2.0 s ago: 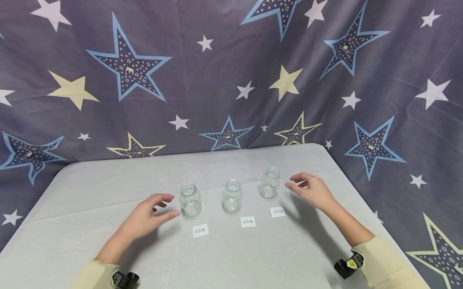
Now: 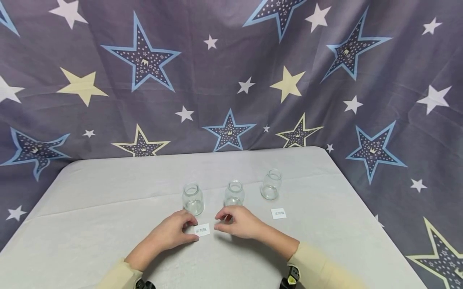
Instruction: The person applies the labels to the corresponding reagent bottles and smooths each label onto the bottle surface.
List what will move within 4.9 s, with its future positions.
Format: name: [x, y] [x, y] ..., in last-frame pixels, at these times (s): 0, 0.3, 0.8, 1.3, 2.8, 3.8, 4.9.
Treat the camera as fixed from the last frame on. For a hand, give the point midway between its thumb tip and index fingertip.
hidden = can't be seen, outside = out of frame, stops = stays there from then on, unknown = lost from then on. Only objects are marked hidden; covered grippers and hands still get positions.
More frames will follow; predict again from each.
white printed label: [202, 230] [202, 230] [201, 230] [201, 230] [203, 222] stops
right hand: [212, 223] [204, 225] [200, 230] [200, 229] [202, 220] [199, 223] [205, 219]

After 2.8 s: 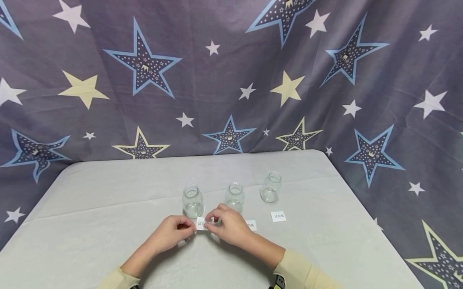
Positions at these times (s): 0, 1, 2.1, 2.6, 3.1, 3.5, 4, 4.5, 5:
white printed label: [203, 224] [203, 226] [204, 222] [207, 220] [211, 218] [215, 215] stops
left hand: [192, 228] [198, 226] [194, 229] [193, 229] [191, 230] [191, 231] [189, 233] [185, 237] [182, 235]
right hand: [202, 222] [199, 225] [205, 221] [210, 219] [214, 217] [218, 214] stops

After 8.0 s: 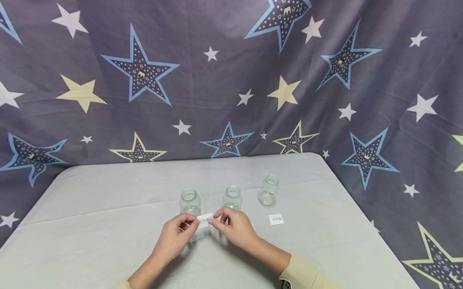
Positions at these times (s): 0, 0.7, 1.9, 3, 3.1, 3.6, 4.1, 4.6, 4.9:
white printed label: [205, 220] [196, 219] [191, 213] stops
left hand: [194, 221] [186, 222] [181, 216] [180, 216] [179, 212] [180, 205] stops
right hand: [208, 219] [199, 218] [194, 212] [194, 208] [193, 206] [192, 202] stops

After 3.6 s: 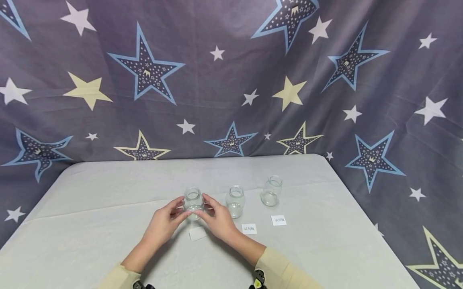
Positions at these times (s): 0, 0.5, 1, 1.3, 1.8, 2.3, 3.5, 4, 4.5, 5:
left hand: [183, 204] [182, 205] [182, 206] [181, 205] [182, 203] [180, 204] [207, 223] [223, 224] [234, 228] [237, 228]
right hand: [195, 201] [199, 200] [196, 203] [199, 201] [198, 201] [200, 201] [221, 217] [237, 218] [245, 222] [245, 228]

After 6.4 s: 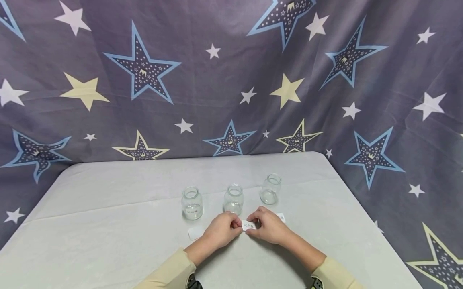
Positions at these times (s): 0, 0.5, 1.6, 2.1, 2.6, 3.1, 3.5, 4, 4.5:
white printed label: [248, 226] [247, 223] [242, 224] [241, 223] [240, 222] [241, 221] [242, 221] [242, 218] [243, 216]
right hand: [243, 226] [241, 224] [237, 224] [235, 223] [236, 222] [239, 219] [241, 218] [243, 217] [244, 215]

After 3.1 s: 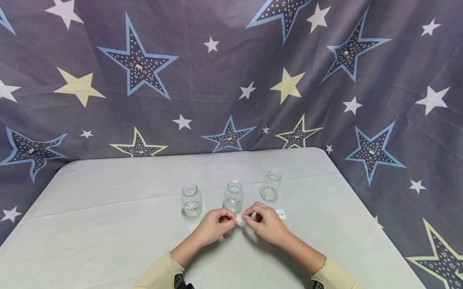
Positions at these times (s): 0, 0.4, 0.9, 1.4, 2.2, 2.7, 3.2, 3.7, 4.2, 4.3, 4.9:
white printed label: [241, 219] [242, 219] [242, 216] [243, 213] [246, 211] [250, 209] [252, 207] [251, 208] [249, 209] [248, 210] [244, 211]
left hand: [232, 221] [231, 222] [230, 223] [229, 223] [229, 224] [229, 225] [232, 226] [231, 230] [224, 233] [224, 232] [233, 216]
right hand: [239, 217] [241, 216] [243, 215] [244, 213] [249, 209] [253, 207] [255, 206] [254, 207] [252, 208] [251, 208] [246, 210]

